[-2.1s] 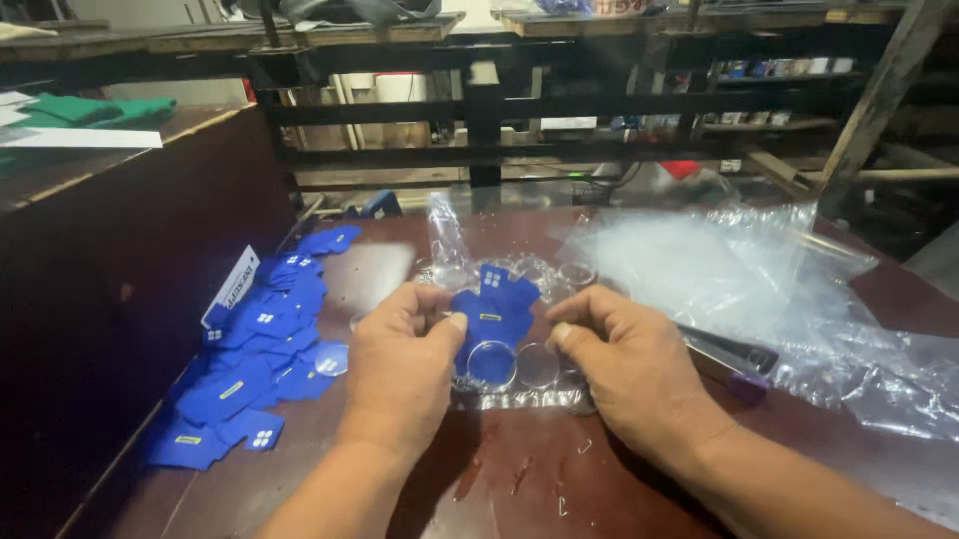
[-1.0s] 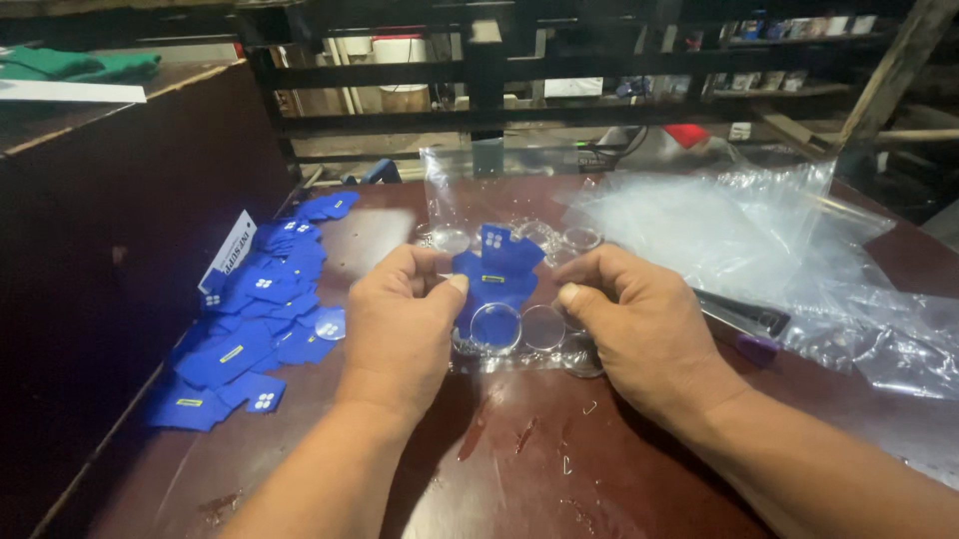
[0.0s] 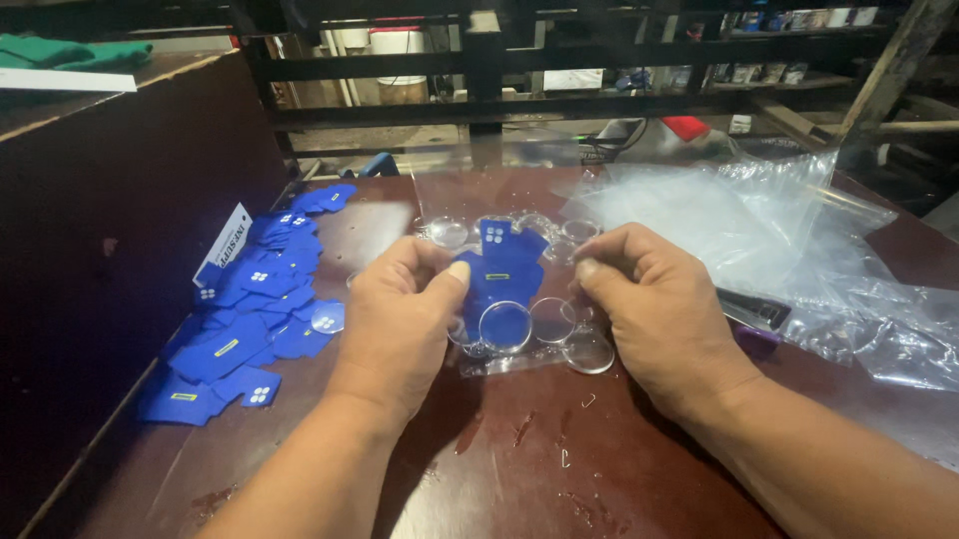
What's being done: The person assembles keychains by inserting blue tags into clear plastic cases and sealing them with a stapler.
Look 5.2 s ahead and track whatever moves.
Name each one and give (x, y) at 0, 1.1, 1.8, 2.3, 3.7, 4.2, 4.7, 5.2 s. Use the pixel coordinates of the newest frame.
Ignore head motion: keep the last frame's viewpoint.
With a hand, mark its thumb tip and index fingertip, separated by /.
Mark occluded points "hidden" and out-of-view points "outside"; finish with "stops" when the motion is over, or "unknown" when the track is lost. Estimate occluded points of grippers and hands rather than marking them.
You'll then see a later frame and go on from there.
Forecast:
clear bag with blue tags and keychain parts: (509, 273) (538, 264) (537, 272) (550, 249) (536, 255) (531, 272) (507, 301) (508, 319)
clear round keychain case with ring: (589, 352) (589, 377) (583, 412) stops
left hand: (461, 269)/(462, 280) (507, 320)/(502, 290) (501, 272)/(502, 301) (527, 286)/(497, 256) (497, 279)/(487, 293) (495, 254)/(488, 286) (455, 244)/(450, 297) (492, 269)/(490, 290)
right hand: (580, 267)/(570, 268) (579, 272)/(567, 269) (576, 261)/(561, 284) (607, 219)/(592, 235) (575, 227)/(564, 223) (545, 246)/(545, 224) (549, 288)/(519, 240) (542, 300)/(511, 259)

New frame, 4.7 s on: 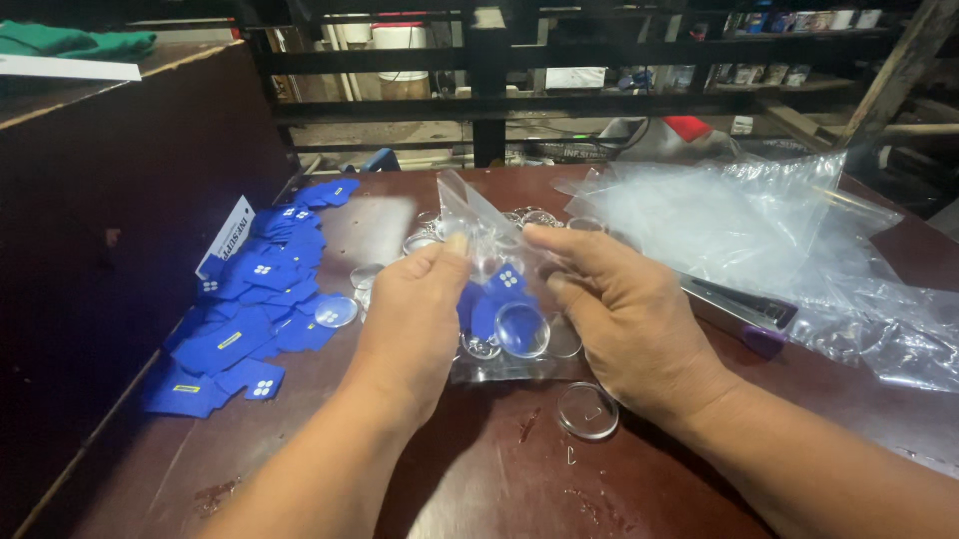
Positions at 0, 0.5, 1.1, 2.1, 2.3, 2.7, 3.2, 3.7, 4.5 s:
clear bag with blue tags and keychain parts: (512, 296) (513, 315) (541, 365) (554, 372) (550, 362) (552, 364) (559, 375) (539, 345) (550, 362)
left hand: (460, 238)/(456, 292) (498, 265)/(496, 286) (529, 310)/(539, 298) (527, 303)/(521, 321) (520, 295)/(511, 314) (509, 311)/(534, 281) (546, 296)/(527, 320) (511, 285)/(506, 300) (516, 305)/(523, 294)
right hand: (555, 284)/(526, 236) (548, 296)/(517, 255) (549, 263)/(538, 286) (564, 261)/(564, 284) (561, 273)/(553, 271) (560, 276)/(568, 279) (585, 314)/(573, 302) (552, 287)/(554, 302) (549, 295)/(539, 290)

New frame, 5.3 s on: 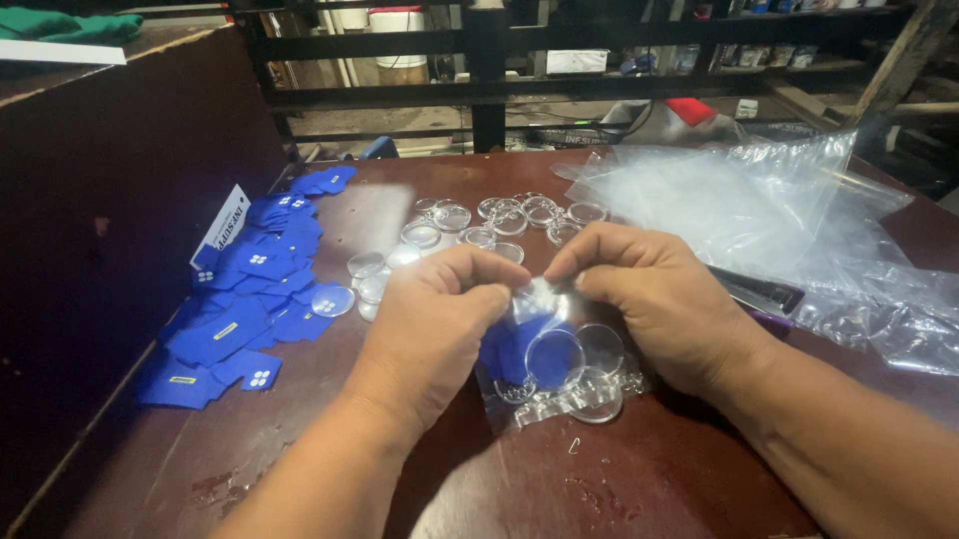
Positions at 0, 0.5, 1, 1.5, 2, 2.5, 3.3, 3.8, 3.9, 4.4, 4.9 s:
clear bag with blue tags and keychain parts: (557, 352) (550, 336) (542, 348) (551, 333) (550, 337) (563, 339) (564, 362) (559, 359) (561, 362) (574, 338) (538, 321)
purple and metal stapler: (757, 298) (757, 298) (757, 298) (685, 277) (720, 227) (604, 175) (529, 212) (528, 211) (531, 213) (571, 203) (601, 196)
left hand: (498, 303)/(527, 288) (524, 277)/(513, 292) (519, 284)/(515, 301) (508, 274)/(502, 296) (514, 277)/(507, 302) (533, 284)/(517, 300) (538, 287)/(519, 317) (537, 292)/(514, 314) (539, 294)/(520, 314) (548, 304)/(528, 320) (497, 276)/(492, 299)
right hand: (577, 293)/(555, 287) (572, 280)/(553, 275) (552, 277)/(547, 293) (670, 288)/(682, 271) (725, 231)/(704, 227) (597, 133)/(581, 157) (549, 154)/(529, 219) (556, 146)/(525, 226) (562, 143)/(528, 228) (616, 132)/(562, 208) (605, 190)/(602, 213)

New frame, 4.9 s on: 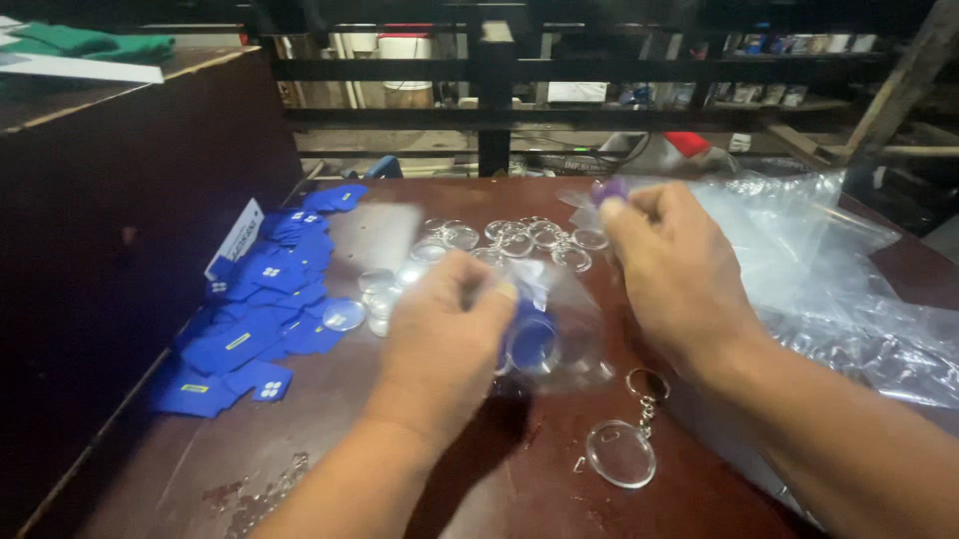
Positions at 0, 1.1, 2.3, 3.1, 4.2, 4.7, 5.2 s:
clear bag with blue tags and keychain parts: (542, 329) (780, 315) stops
purple and metal stapler: (611, 210) (620, 316) stops
empty clear plastic bag: hidden hidden (829, 153) (842, 131) (749, 213) (746, 224) (743, 225)
left hand: (507, 285)/(502, 308) (496, 261)/(486, 247) (498, 272)/(494, 264) (495, 278)/(500, 278) (489, 273)/(494, 279) (491, 275)/(493, 279) (494, 277)/(502, 281)
right hand: (615, 204)/(610, 226) (854, 214)/(859, 187) (838, 180)/(853, 156) (907, 155)/(892, 160) (814, 200)/(800, 217) stops

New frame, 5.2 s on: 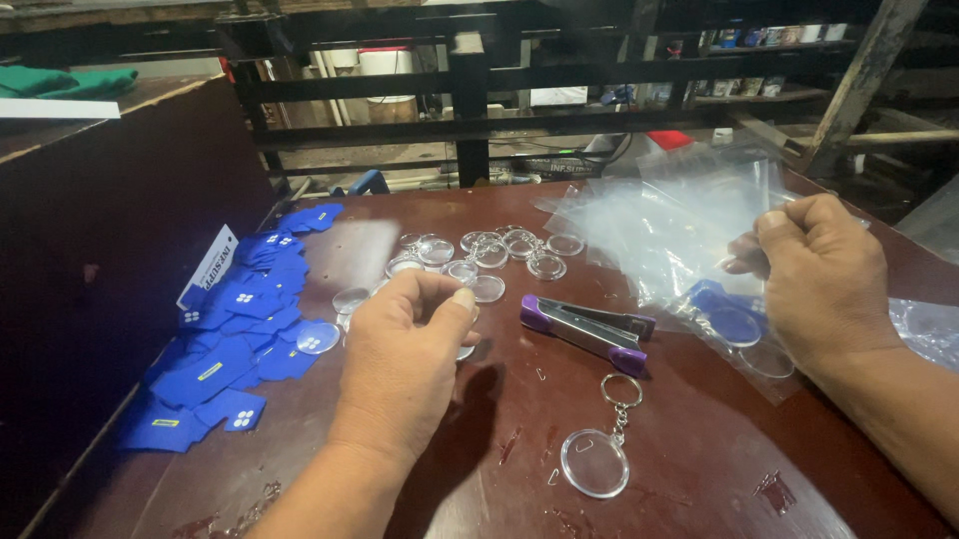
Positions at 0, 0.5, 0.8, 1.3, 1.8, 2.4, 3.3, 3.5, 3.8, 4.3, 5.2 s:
empty clear plastic bag: (707, 237) (702, 235) (698, 238) (706, 240) (709, 238) (703, 239) (616, 186) (547, 309) (498, 320) (506, 303) (450, 285)
left hand: (464, 299)/(472, 303) (461, 296)/(467, 303) (460, 297)/(466, 303) (464, 297)/(467, 304) (458, 296)/(463, 299) (459, 297)/(460, 300) (476, 292)/(476, 302) (444, 267)/(460, 270) (426, 274)/(429, 288) (431, 349)/(463, 264) (419, 275)/(412, 271)
right hand: (764, 213)/(758, 229) (760, 213)/(752, 232) (754, 216)/(746, 233) (759, 217)/(748, 238) (762, 221)/(748, 244) (758, 217)/(745, 235) (679, 178)/(674, 189) (587, 260)/(591, 262) (565, 290)/(559, 270) (575, 296)/(576, 249) (559, 323)/(555, 284)

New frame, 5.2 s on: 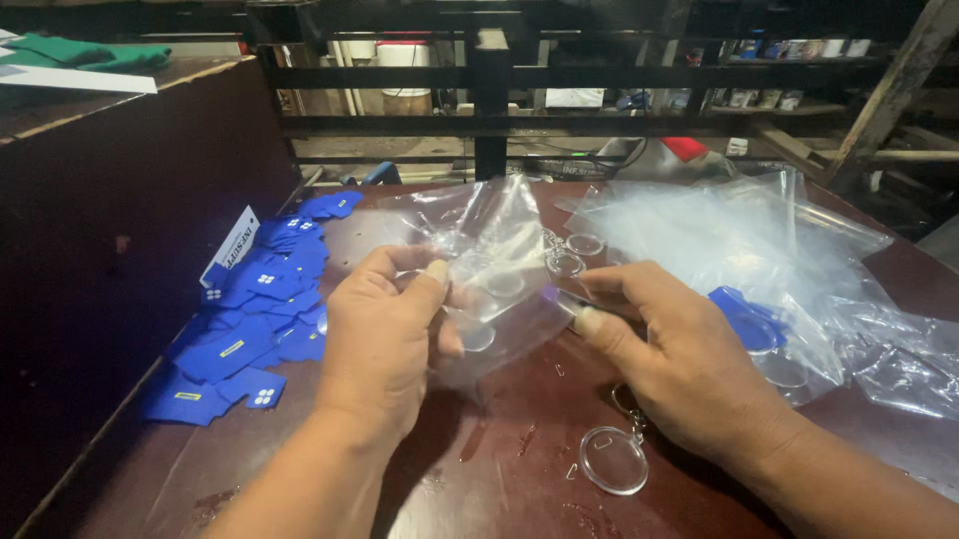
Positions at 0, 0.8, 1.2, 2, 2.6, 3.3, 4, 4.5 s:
empty clear plastic bag: (482, 273) (567, 421) (550, 419) (550, 419) (550, 419) (571, 425) (522, 392) (503, 333)
clear round keychain case: hidden (426, 262) hidden hidden (485, 276) (550, 300) (639, 261) (663, 247)
left hand: (444, 264)/(436, 260) (519, 308)/(518, 335) (459, 276)/(470, 274) (437, 273)/(438, 285) (482, 257)/(487, 267) (549, 332)/(545, 343) (482, 303)/(487, 299) (455, 290)/(458, 273)
right hand: (582, 319)/(577, 281) (611, 290)/(599, 316) (609, 294)/(593, 320) (599, 310)/(594, 330) (599, 310)/(586, 327) (614, 304)/(580, 254) (618, 284)/(644, 288) (645, 272)/(666, 264)

